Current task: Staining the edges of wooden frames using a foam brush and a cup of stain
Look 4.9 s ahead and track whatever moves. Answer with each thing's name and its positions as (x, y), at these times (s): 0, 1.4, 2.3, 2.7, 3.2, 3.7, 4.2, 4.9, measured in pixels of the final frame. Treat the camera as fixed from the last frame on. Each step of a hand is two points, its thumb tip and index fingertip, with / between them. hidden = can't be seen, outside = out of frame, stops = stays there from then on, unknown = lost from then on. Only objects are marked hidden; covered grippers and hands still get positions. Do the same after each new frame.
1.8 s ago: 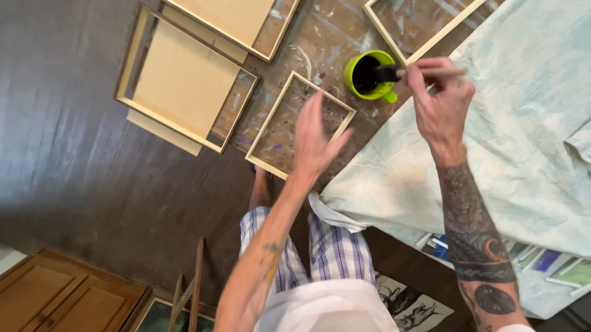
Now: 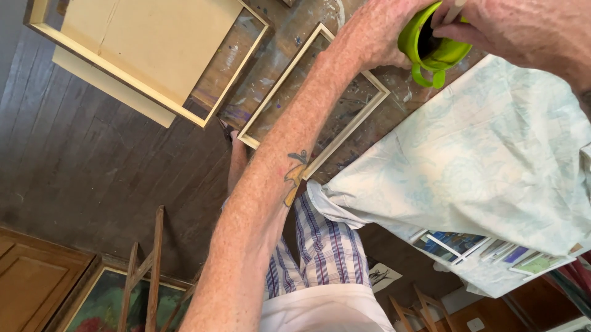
black foam brush with wooden handle: hidden (413, 170) (342, 178) (344, 175) (338, 178) (344, 175) (334, 182) (385, 130)
lime green mug: (434, 39) (442, 60) hidden hidden hidden hidden hidden hidden
left hand: (420, 73)/(442, 6) (352, 51)/(347, 16) (277, 155)/(287, 94) stops

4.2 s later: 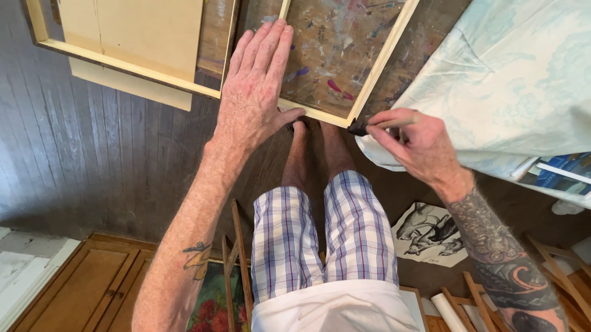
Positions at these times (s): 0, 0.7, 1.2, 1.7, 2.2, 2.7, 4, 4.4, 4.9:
black foam brush with wooden handle: (382, 124) (435, 35) (401, 84) outside outside outside outside (454, 43) (418, 73)
right hand: (371, 132)/(372, 124) (418, 38)/(421, 34) (389, 91)/(390, 86) outside outside outside outside (431, 48)/(430, 47) (409, 74)/(411, 78)

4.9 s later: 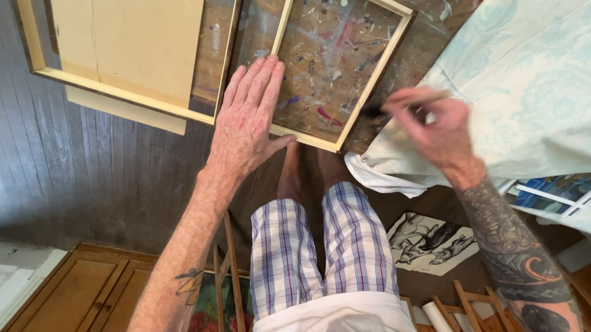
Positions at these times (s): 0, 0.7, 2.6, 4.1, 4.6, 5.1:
black foam brush with wooden handle: (403, 103) (471, 0) outside (472, 13) (485, 18) (347, 32)
left hand: (295, 139)/(281, 66) (295, 138)/(279, 65) (295, 138)/(279, 65) (296, 139)/(280, 64) (297, 138)/(279, 64) (293, 142)/(284, 100)
right hand: (394, 103)/(396, 107) outside/(486, 2) outside outside (470, 8)/(475, 0) (337, 30)/(340, 9)

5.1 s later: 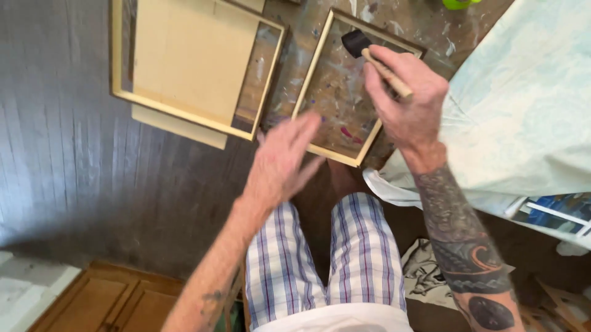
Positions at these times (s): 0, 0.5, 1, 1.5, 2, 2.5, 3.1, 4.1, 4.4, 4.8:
black foam brush with wooden handle: (376, 64) (345, 51) (347, 71) (345, 76) (342, 85) (339, 96) (330, 97) (315, 129) (317, 139) (315, 156)
left hand: (322, 155)/(318, 118) (224, 227)/(228, 207) (220, 215)/(224, 200) (215, 216)/(219, 199) (219, 220)/(223, 203) (232, 230)/(234, 213) (235, 235)/(236, 219) (235, 242)/(236, 224) stops
right hand: (367, 62)/(371, 47) (339, 52)/(340, 41) (344, 58)/(345, 54) (339, 67)/(340, 60) (335, 86)/(335, 76) (333, 97)/(332, 88) (323, 100)/(324, 89) (314, 137)/(308, 128) (312, 145)/(309, 134) (313, 158)/(308, 150)

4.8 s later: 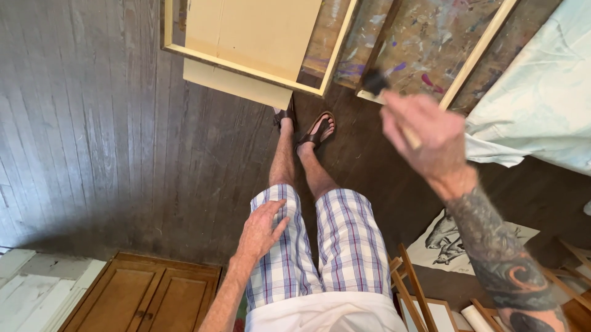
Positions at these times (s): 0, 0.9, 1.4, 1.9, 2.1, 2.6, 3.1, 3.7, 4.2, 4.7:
black foam brush with wooden handle: (392, 109) (383, 122) (409, 130) (409, 131) (384, 124) (392, 128) (410, 135) (443, 146) (460, 153) (474, 156)
left hand: (288, 219)/(285, 201) (289, 220)/(286, 202) (289, 220)/(287, 202) (290, 218)/(287, 201) (292, 217)/(289, 199) (294, 216)/(291, 198) (296, 216)/(294, 198) stops
right hand: (388, 113)/(384, 103) (376, 125)/(372, 116) (396, 128)/(397, 122) (394, 125)/(397, 120) (377, 120)/(380, 113) (384, 125)/(388, 117) (402, 132)/(408, 125) (433, 143)/(440, 138) (450, 149)/(457, 144) (466, 152)/(471, 147)

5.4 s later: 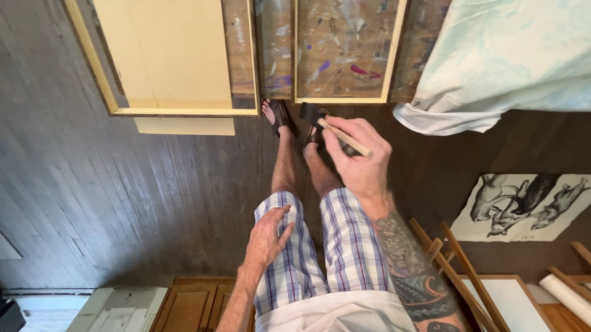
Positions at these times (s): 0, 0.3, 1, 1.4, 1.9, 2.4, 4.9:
black foam brush with wooden handle: (334, 130) (334, 128) (426, 134) (435, 138) (485, 147) (542, 108) outside
left hand: (293, 225)/(290, 207) (292, 227)/(288, 209) (294, 225)/(291, 208) (295, 226)/(292, 208) (303, 130)/(306, 123) outside unknown
right hand: (324, 131)/(326, 123) (326, 127)/(327, 120) (415, 131)/(421, 123) (426, 137)/(431, 129) (475, 146)/(484, 133) (545, 103)/(545, 89) outside

